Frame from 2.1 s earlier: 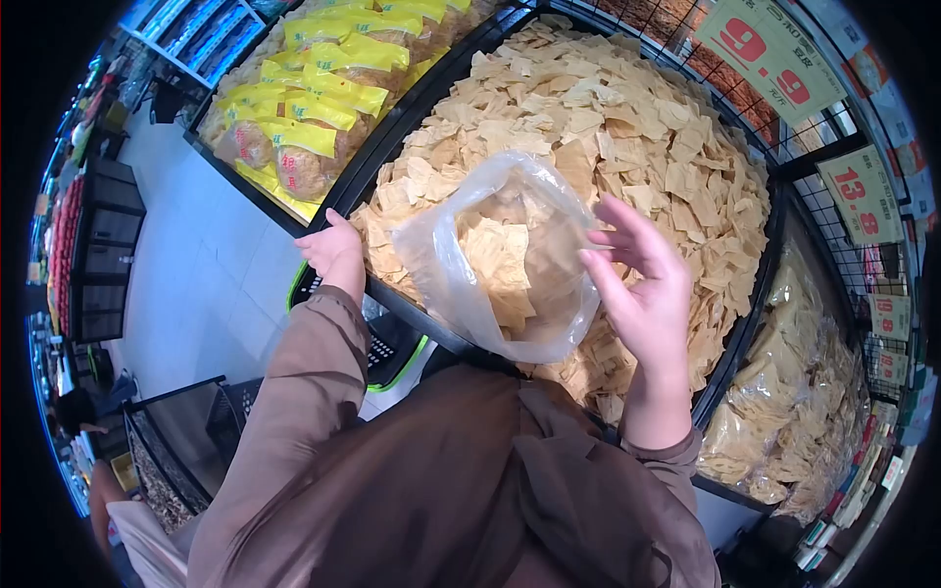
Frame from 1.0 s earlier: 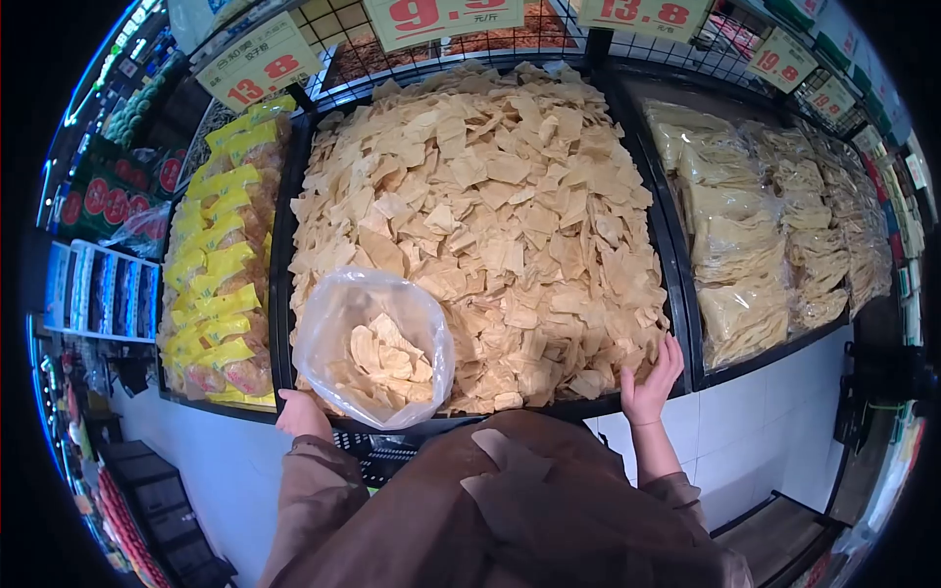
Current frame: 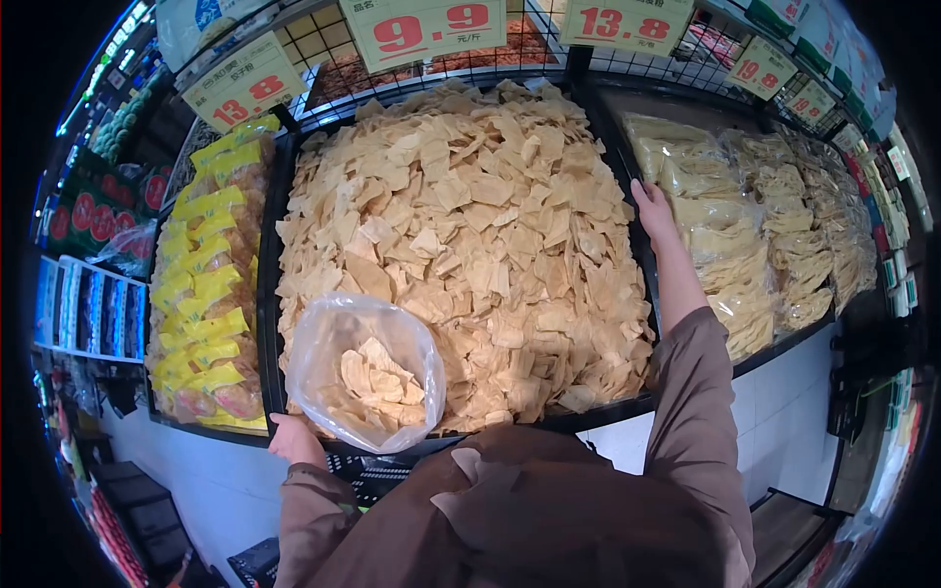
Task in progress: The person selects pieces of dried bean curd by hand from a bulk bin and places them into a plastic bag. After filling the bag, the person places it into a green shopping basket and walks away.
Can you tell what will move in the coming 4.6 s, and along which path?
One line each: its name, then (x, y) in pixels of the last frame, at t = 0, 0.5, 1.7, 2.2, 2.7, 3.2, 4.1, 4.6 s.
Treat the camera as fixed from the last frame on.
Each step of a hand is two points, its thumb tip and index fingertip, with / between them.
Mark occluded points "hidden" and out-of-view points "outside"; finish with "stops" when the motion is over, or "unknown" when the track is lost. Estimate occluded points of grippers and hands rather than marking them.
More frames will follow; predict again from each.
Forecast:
handful of dried bean curd: hidden hidden (586, 154) (485, 195) (327, 362) (338, 364) hidden hidden
right hand: (631, 182)/(644, 184) (583, 143)/(596, 164) (577, 165)/(590, 140) (470, 194)/(474, 154) (332, 373)/(318, 342) (354, 391)/(334, 337) (626, 320)/(650, 292) (616, 333)/(666, 293)

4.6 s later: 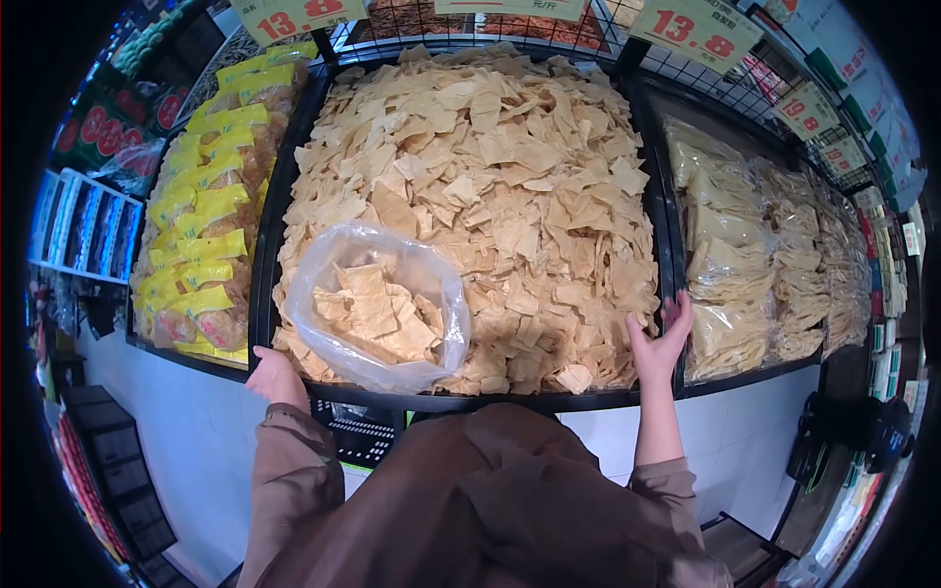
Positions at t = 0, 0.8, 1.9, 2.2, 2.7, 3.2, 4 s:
handful of dried bean curd: hidden (565, 218) (349, 307) hidden hidden hidden hidden
left hand: (256, 346)/(253, 386) (256, 348)/(251, 390) (260, 347)/(246, 392) (261, 349)/(249, 390) (267, 318)/(239, 307) (337, 257)/(308, 190) (313, 194)/(290, 162)
right hand: (629, 320)/(683, 292) (559, 243)/(559, 186) (386, 345)/(322, 300) (400, 333)/(338, 284) (539, 312)/(568, 268) (556, 371)/(626, 331) (556, 369)/(621, 331)

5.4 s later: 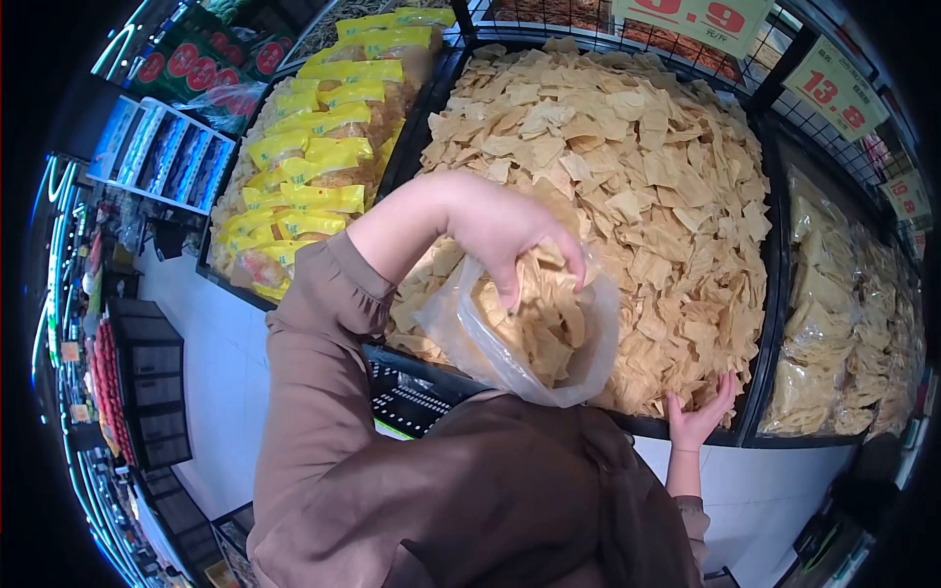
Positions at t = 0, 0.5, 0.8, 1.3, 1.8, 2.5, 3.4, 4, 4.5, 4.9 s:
handful of dried bean curd: (541, 282) (533, 337) hidden hidden hidden hidden hidden hidden hidden hidden
handful of dried bean curd: hidden hidden hidden (571, 195) (568, 192) (585, 248) hidden hidden hidden hidden
handful of dried bean curd: hidden hidden hidden hidden hidden hidden hidden (532, 112) (508, 110) (523, 112)
left hand: (509, 307)/(580, 286) (498, 354)/(542, 335) (575, 241)/(588, 208) (554, 231)/(601, 154) (555, 214)/(586, 174) (558, 300)/(616, 233) (536, 196)/(552, 144) (549, 123)/(523, 87) (512, 115)/(507, 92) (523, 121)/(535, 88)

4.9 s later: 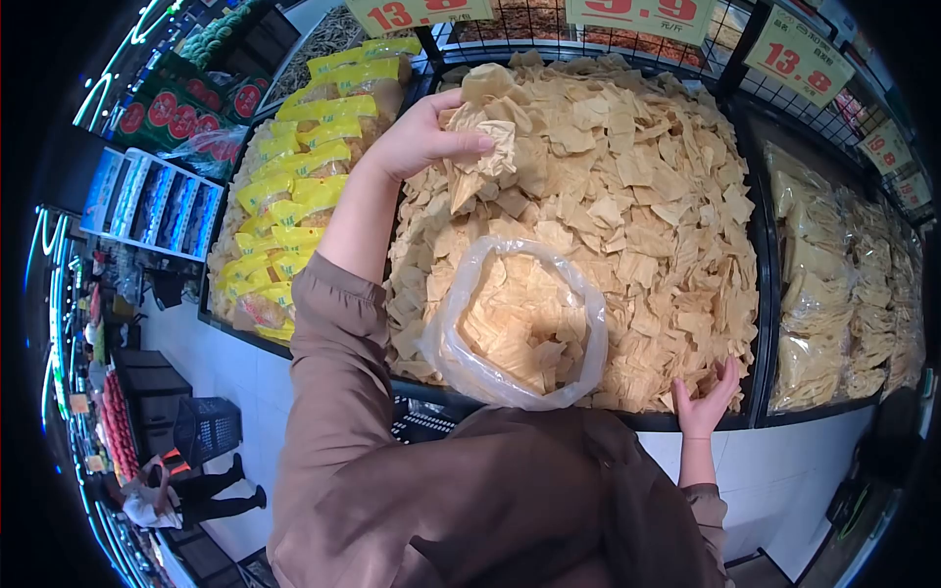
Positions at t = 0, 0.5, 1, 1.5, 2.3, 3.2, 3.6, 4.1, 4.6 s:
clear plastic bag: (518, 323) (518, 323) (518, 323) (493, 330) (509, 447) (686, 376) (680, 378) (681, 377) (694, 378)
handful of dried bean curd: (490, 135) (529, 328) hidden hidden hidden hidden hidden hidden hidden
left hand: (489, 144)/(498, 109) (491, 346)/(526, 317) (479, 279)/(493, 250) (438, 325)/(446, 274) (496, 439)/(561, 288) (577, 361)/(567, 261) (548, 315)/(576, 219) (580, 298)/(602, 208) (612, 179)/(621, 117)
right hand: (679, 380)/(731, 356) (679, 380)/(730, 357) (657, 349)/(692, 321) (569, 349)/(583, 302) (826, 413)/(874, 353) (737, 385)/(767, 384) stops

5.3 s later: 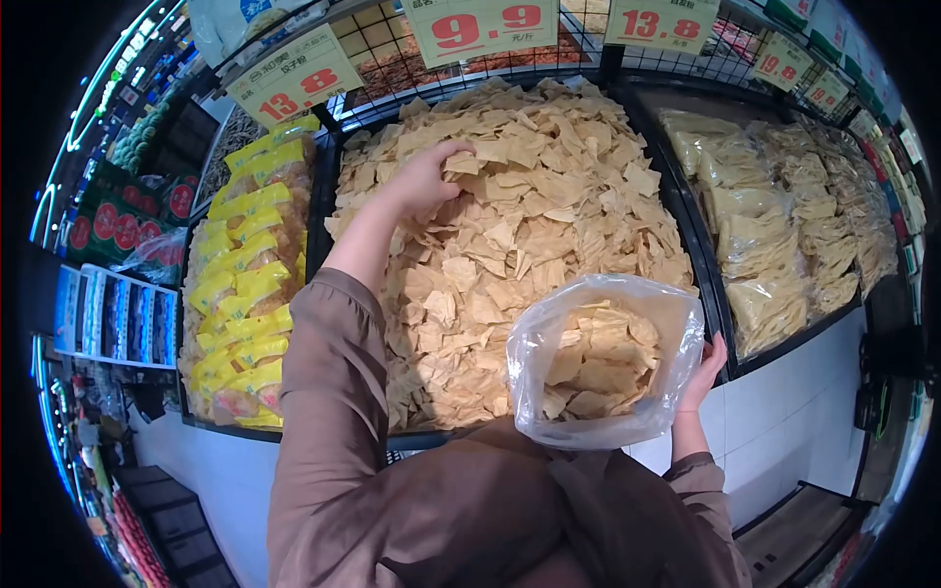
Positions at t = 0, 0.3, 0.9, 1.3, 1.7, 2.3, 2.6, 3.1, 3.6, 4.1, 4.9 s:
handful of dried bean curd: (465, 166) (470, 148) (659, 363) (623, 350) (637, 361) hidden hidden hidden hidden hidden hidden
handful of dried bean curd: hidden hidden hidden hidden hidden (505, 229) (505, 229) (483, 200) (536, 196) (621, 342) hidden
left hand: (455, 190)/(472, 154) (470, 168)/(487, 128) (648, 391)/(702, 344) (586, 384)/(640, 338) (618, 398)/(658, 335) (490, 270)/(516, 198) (493, 258)/(523, 205) (477, 218)/(495, 189) (510, 232)/(544, 174) (580, 388)/(640, 327) (565, 206)/(556, 136)

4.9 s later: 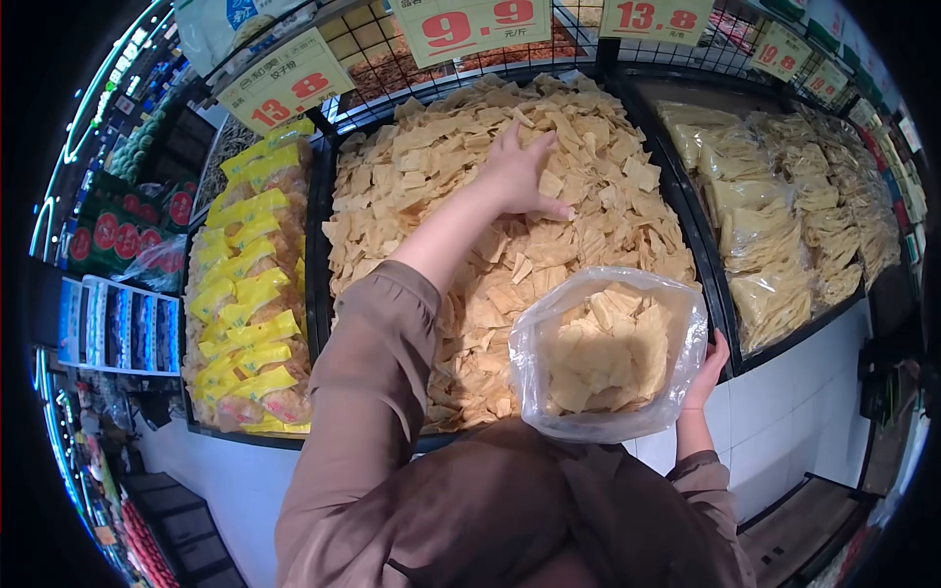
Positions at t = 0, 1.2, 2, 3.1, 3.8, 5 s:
handful of dried bean curd: hidden (514, 140) (624, 360) hidden hidden hidden
handful of dried bean curd: hidden hidden hidden hidden (521, 186) (505, 166)
left hand: (564, 204)/(553, 133) (541, 155)/(532, 139) (615, 410)/(667, 318) (486, 166)/(467, 131) (525, 229)/(528, 142) (514, 180)/(507, 149)

